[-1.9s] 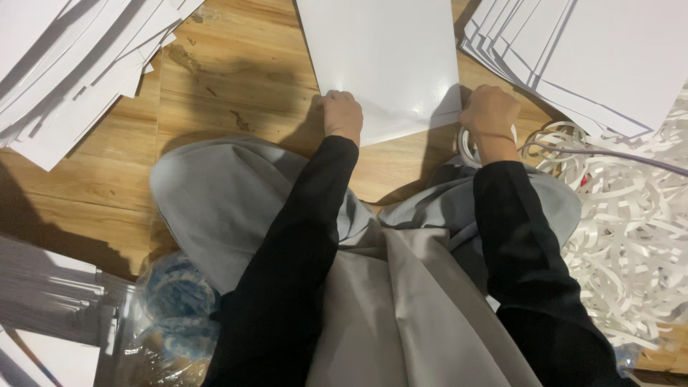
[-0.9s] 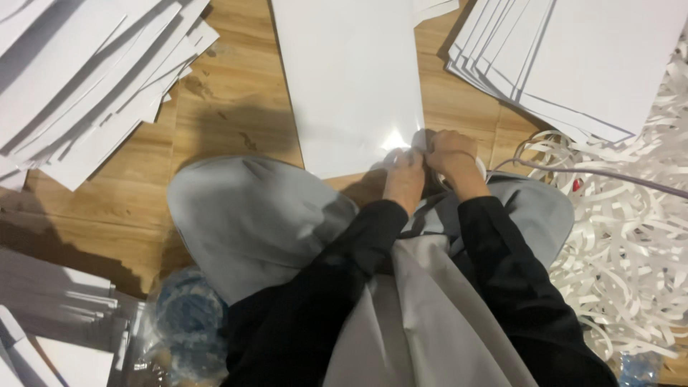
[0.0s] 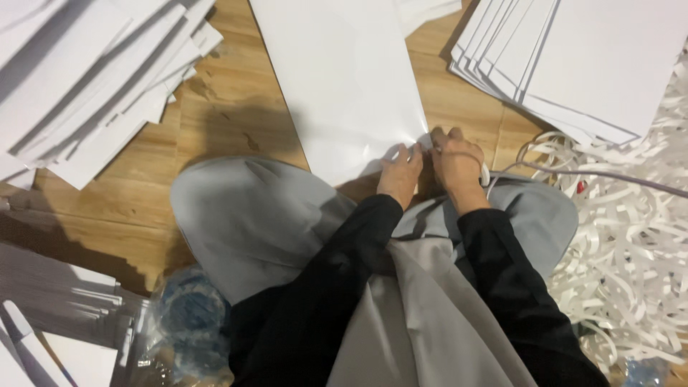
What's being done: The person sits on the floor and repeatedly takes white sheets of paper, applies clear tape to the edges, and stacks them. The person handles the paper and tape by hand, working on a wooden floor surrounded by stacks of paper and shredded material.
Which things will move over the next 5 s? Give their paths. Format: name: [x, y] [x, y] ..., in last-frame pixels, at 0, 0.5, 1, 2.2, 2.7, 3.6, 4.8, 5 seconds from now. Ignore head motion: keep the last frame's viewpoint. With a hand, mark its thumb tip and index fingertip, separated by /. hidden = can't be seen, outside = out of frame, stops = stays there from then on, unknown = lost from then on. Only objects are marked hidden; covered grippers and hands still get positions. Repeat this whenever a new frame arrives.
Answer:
white folded paper sheet: [339, 77] [340, 93] [340, 93] outside outside stops
white folded paper sheet: [602, 59] [602, 59] [602, 59] [602, 59] [628, 46] [429, 47] [371, 46] [372, 50]
white tape roll: [473, 177] [476, 163] [471, 166] [513, 141] [551, 140] hidden [373, 194] [372, 186]
left hand: [406, 180]/[417, 156] [416, 183]/[416, 152] [416, 187]/[426, 149] [334, 24]/outside [327, 114]/[324, 104] [338, 113]/[351, 119] [339, 150]/[342, 150] [339, 148]/[340, 151]
right hand: [432, 152]/[437, 144] [439, 144]/[439, 144] [479, 120]/[484, 120] [589, 89]/[581, 87] [540, 95]/[547, 105] [362, 147]/[364, 145] [360, 170]/[357, 168] [352, 162]/[354, 156]

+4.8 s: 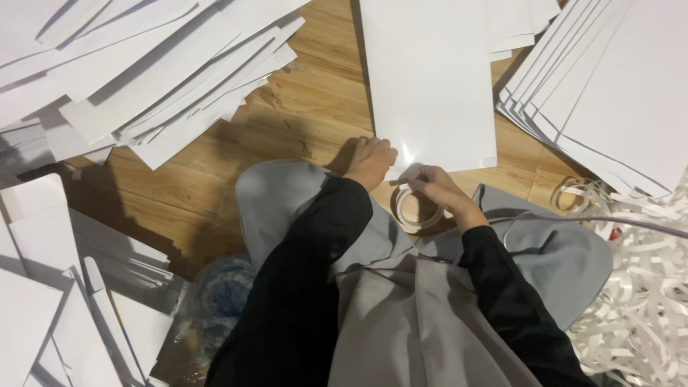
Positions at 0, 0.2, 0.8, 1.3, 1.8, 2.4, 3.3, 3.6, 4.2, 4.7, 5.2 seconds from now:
white folded paper sheet: [430, 75] [430, 78] [429, 89] [431, 97] [430, 97] [429, 88] [429, 96] [430, 98] [433, 95] [431, 89] [427, 85]
white tape roll: [417, 206] [414, 201] [414, 197] [418, 196] [417, 197] [491, 175] [521, 182] [520, 182] [518, 187] [524, 184] [523, 175]
left hand: [384, 164]/[387, 165] [384, 163]/[386, 165] [380, 159]/[388, 154] [381, 169]/[387, 161] [384, 159]/[389, 149] [386, 152]/[386, 152] [386, 152]/[385, 153] [383, 153]/[384, 155] [408, 150]/[413, 145] [426, 145]/[467, 143] [433, 139]/[485, 139]
right hand: [408, 183]/[404, 182] [398, 176]/[400, 171] [396, 171]/[398, 169] [396, 171]/[398, 171] [395, 175]/[397, 163] [468, 163]/[470, 158] [493, 161]/[502, 160] [497, 161]/[499, 159] [498, 163]/[503, 158] [505, 163]/[507, 160] [503, 156]/[506, 153]

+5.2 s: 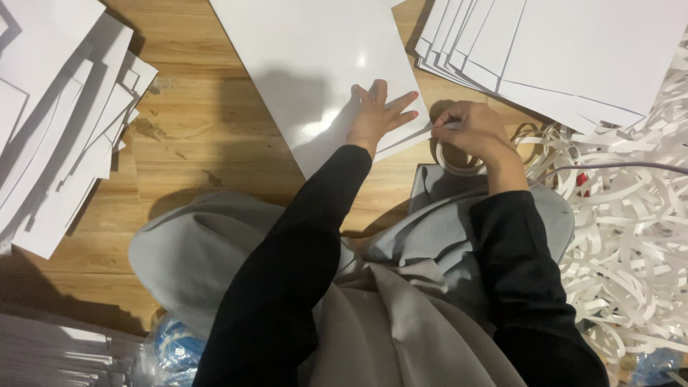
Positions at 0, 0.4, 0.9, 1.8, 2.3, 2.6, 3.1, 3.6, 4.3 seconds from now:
white folded paper sheet: [320, 70] [305, 60] [302, 60] [310, 73] [318, 79] [315, 72] [311, 68] [311, 73] [313, 76]
white tape roll: [460, 153] [456, 161] [458, 170] [468, 179] [461, 162] [458, 189] [440, 254] [417, 279] [381, 305]
left hand: [354, 127]/[413, 112] [358, 137]/[406, 122] [375, 130]/[403, 108] [366, 133]/[411, 110] [350, 158]/[368, 131] [349, 145]/[368, 136] [347, 148]/[372, 134] [352, 164]/[373, 134] [348, 157]/[371, 131]
right hand: [433, 135]/[437, 129] [434, 133]/[436, 130] [431, 151]/[427, 117] [437, 168]/[442, 145] [441, 149]/[444, 144] [435, 187]/[439, 182] [390, 261]/[398, 263] [364, 286]/[368, 286] [324, 325]/[339, 333]

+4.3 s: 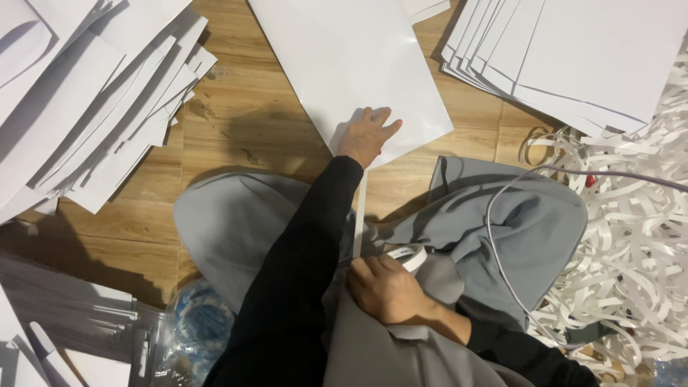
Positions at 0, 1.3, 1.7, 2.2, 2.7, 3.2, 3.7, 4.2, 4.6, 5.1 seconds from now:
white tape roll: [404, 259] hidden hidden [430, 290] [398, 291] [437, 195] [478, 125] [481, 121] stops
left hand: [373, 145]/[396, 122] [324, 181]/[343, 150] [323, 171]/[352, 143] [331, 166]/[346, 131] [330, 153]/[345, 128] [331, 155]/[348, 131] [334, 156]/[346, 124] [332, 164]/[347, 126] [330, 156]/[347, 130] [333, 156]/[351, 127]
right hand: [350, 273]/[363, 284] [363, 269]/[371, 266] [366, 284]/[382, 290] [365, 283]/[381, 284] [342, 302]/[355, 308] [412, 187]/[411, 181] [460, 105]/[465, 108] [452, 106]/[459, 110] [456, 111]/[459, 107] [455, 114]/[458, 111]

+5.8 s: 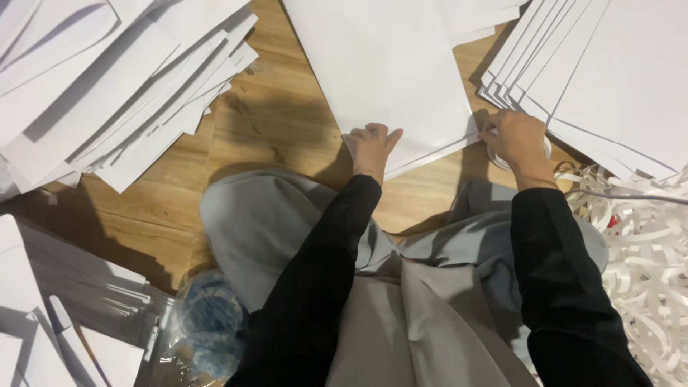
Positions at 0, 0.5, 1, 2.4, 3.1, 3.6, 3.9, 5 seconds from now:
white folded paper sheet: [378, 73] [376, 74] [380, 79] [380, 88] [349, 92] [342, 79] [345, 88] [350, 76]
white tape roll: [517, 148] [516, 148] [514, 149] [511, 149] [477, 190] [484, 188] [492, 184] [511, 176]
left hand: [369, 155]/[399, 130] [367, 156]/[398, 129] [363, 159]/[396, 129] [367, 156]/[397, 132] [410, 169]/[438, 149] [417, 163]/[428, 150] [411, 168]/[437, 163] [412, 170]/[442, 161]
right hand: [486, 136]/[486, 133] [486, 134]/[485, 131] [484, 134]/[484, 132] [481, 131]/[484, 128] [453, 163]/[456, 159] [457, 160]/[456, 160] [457, 160]/[457, 156] [486, 131]/[490, 136]

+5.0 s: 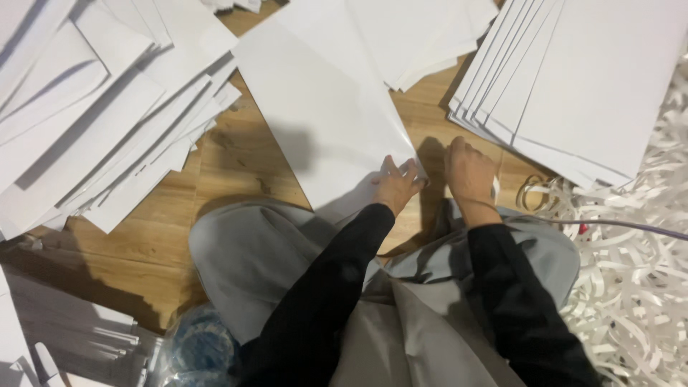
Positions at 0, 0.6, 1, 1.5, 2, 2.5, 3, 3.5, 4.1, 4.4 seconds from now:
white folded paper sheet: [328, 108] [342, 127] [363, 157] [339, 130] [338, 123] [341, 123] [344, 127] [370, 137] outside outside
white tape roll: [480, 190] [397, 287] [397, 264] [393, 280] [391, 284] [396, 267] [401, 262] [429, 260] [411, 237] [424, 221]
left hand: [393, 190]/[419, 179] [358, 195]/[351, 166] [643, 174]/[642, 166] [380, 183]/[382, 176] [307, 175]/[299, 175] [327, 176]/[310, 173] [332, 195]/[316, 177] [344, 208]/[334, 183] [323, 33]/outside [321, 177]/[323, 169]
right hand: [454, 150]/[458, 155] [382, 222]/[380, 216] [378, 224]/[367, 227] [363, 244]/[365, 240] [362, 250]/[368, 241] [375, 232]/[390, 212] [384, 224]/[391, 213] [469, 228]/[436, 215] [457, 203]/[419, 195] [438, 182]/[422, 180]

